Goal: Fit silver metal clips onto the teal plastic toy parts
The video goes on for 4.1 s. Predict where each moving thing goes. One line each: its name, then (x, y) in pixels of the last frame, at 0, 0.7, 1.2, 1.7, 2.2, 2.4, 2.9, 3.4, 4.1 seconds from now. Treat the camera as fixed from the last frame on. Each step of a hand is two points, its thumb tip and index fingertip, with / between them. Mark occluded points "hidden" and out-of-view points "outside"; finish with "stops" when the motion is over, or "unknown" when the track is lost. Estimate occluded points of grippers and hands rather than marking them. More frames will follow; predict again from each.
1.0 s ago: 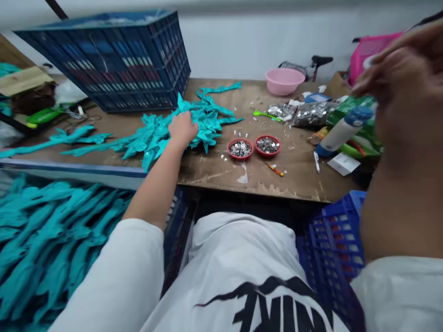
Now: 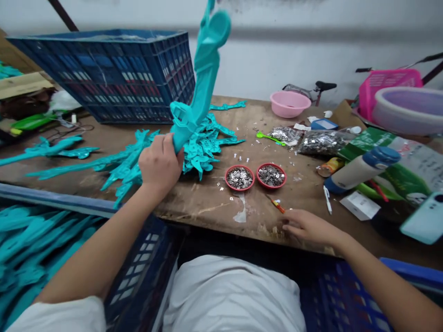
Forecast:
teal curved plastic toy part: (188, 115) (251, 217) (248, 217) (249, 209) stops
left hand: (182, 148)/(173, 136) (233, 205)/(234, 209) (234, 223)/(241, 224) (229, 202)/(241, 192) (235, 200)/(242, 192) (236, 202)/(243, 192) (234, 197)/(240, 189) (234, 195)/(236, 189) (232, 196)/(234, 188)
right hand: (281, 224)/(278, 227) (278, 203)/(273, 196) (276, 202)/(271, 196) (276, 199)/(270, 197) (273, 195)/(271, 182) (272, 194)/(271, 183) (285, 184)/(277, 178) (282, 189)/(277, 186) (277, 192)/(273, 188)

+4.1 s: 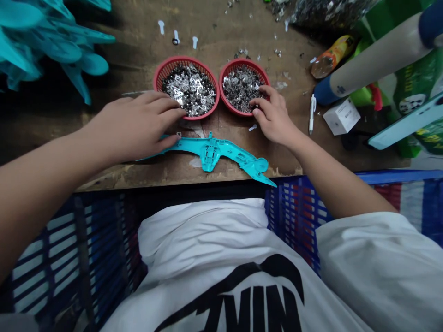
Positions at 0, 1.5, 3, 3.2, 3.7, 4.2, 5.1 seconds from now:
teal curved plastic toy part: (210, 151) (209, 141) (208, 140) (208, 141) (208, 141) (209, 141) (209, 145)
small silver metal clip: hidden (246, 143) (244, 136) (242, 135) hidden hidden (221, 159)
left hand: (177, 131)/(181, 113) (174, 126)/(179, 111) (174, 128)/(181, 111) (174, 128)/(181, 112) (175, 126)/(178, 114) (172, 116)/(178, 114) (228, 164)/(219, 155)
right hand: (251, 111)/(245, 106) (244, 150)/(240, 149) (236, 143)/(238, 140) (241, 142)/(240, 141) (242, 141)/(240, 143) (239, 146)/(239, 148) (216, 167)/(216, 157)

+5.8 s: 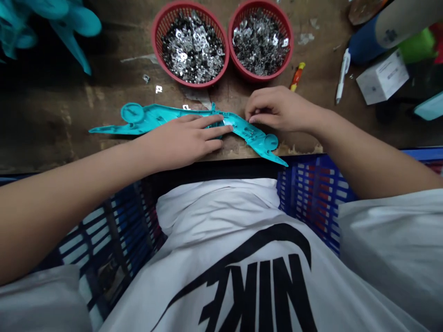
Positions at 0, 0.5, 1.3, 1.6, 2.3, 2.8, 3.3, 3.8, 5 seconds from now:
teal curved plastic toy part: (208, 122) (208, 121) (204, 121) (203, 123) (203, 123) (206, 124) (212, 127) (201, 130) (201, 127)
small red and yellow screwdriver: (296, 78) (296, 78) (291, 83) (294, 95) (293, 94) (265, 107) (248, 118) (244, 120) (245, 123)
left hand: (206, 147)/(222, 152) (208, 148)/(221, 152) (207, 147)/(224, 146) (204, 148)/(226, 138) (206, 147)/(225, 138) (215, 136)/(227, 100) (214, 145)/(225, 113) (229, 124)/(228, 99) (213, 137)/(228, 120)
right hand: (245, 120)/(243, 123) (242, 128)/(240, 129) (287, 86)/(286, 84) (300, 87)/(293, 84) (305, 82)/(297, 85) (263, 113)/(260, 107) (242, 124)/(244, 121) (241, 125)/(237, 120) (243, 126)/(244, 124)

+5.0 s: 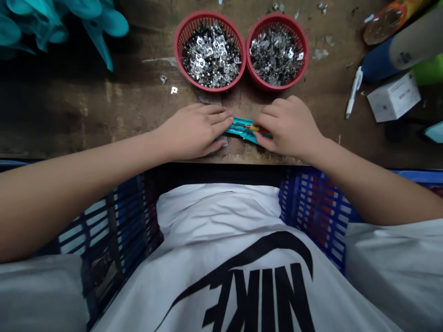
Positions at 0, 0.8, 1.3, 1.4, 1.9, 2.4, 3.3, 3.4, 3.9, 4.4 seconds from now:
teal curved plastic toy part: (211, 129) (216, 131) (217, 131) (217, 132) (220, 131) (218, 131) (220, 131) (221, 131) (218, 131) (217, 132)
small red and yellow screwdriver: (255, 129) (250, 129) (252, 126) (251, 127) (256, 126) (271, 111) (270, 109) (270, 109) (270, 109) hidden
left hand: (222, 141)/(238, 125) (224, 141)/(234, 118) (223, 141)/(235, 123) (222, 141)/(235, 124) (225, 139)/(237, 123) (226, 140)/(240, 123) (226, 139)/(239, 124) (226, 139)/(239, 124) (227, 140)/(239, 123) (226, 140)/(237, 114)
right hand: (252, 132)/(253, 130) (253, 132)/(254, 135) (256, 128)/(255, 128) (255, 129)/(254, 130) (262, 125)/(260, 126) (274, 115)/(271, 109) (256, 138)/(247, 131) (258, 136)/(247, 127) (258, 135)/(249, 128) (257, 134)/(252, 124)

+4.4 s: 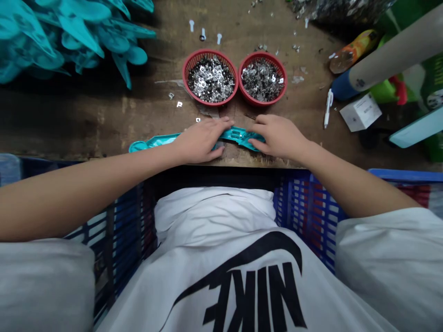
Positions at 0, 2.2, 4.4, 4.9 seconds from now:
teal curved plastic toy part: (215, 139) (303, 58) (314, 58) (314, 58)
teal curved plastic toy part: hidden (7, 8) (259, 126) (228, 135)
left hand: (222, 146)/(232, 124) outside (176, 263)/(180, 263) (211, 156)/(223, 148)
right hand: (249, 140)/(245, 133) (289, 95)/(304, 80) (276, 120)/(266, 107) (250, 135)/(255, 129)

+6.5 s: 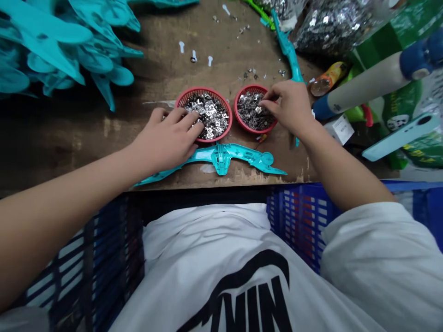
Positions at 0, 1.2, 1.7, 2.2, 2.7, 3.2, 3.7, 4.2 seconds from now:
small silver metal clip: hidden hidden hidden hidden hidden (261, 116) (262, 118) (240, 156)
left hand: (196, 145)/(207, 131) (192, 147)/(204, 129) (196, 143)/(206, 129) (189, 144)/(205, 129) (187, 140)/(202, 128) (196, 140)/(198, 129) (200, 142)/(203, 125) (248, 159)/(247, 160)
right hand: (254, 105)/(261, 104) (259, 117)/(255, 112) (259, 119)/(255, 115) (260, 122)/(258, 118) (256, 119)/(256, 114) (256, 121)/(256, 116) (257, 118)/(258, 118) (243, 154)/(236, 157)

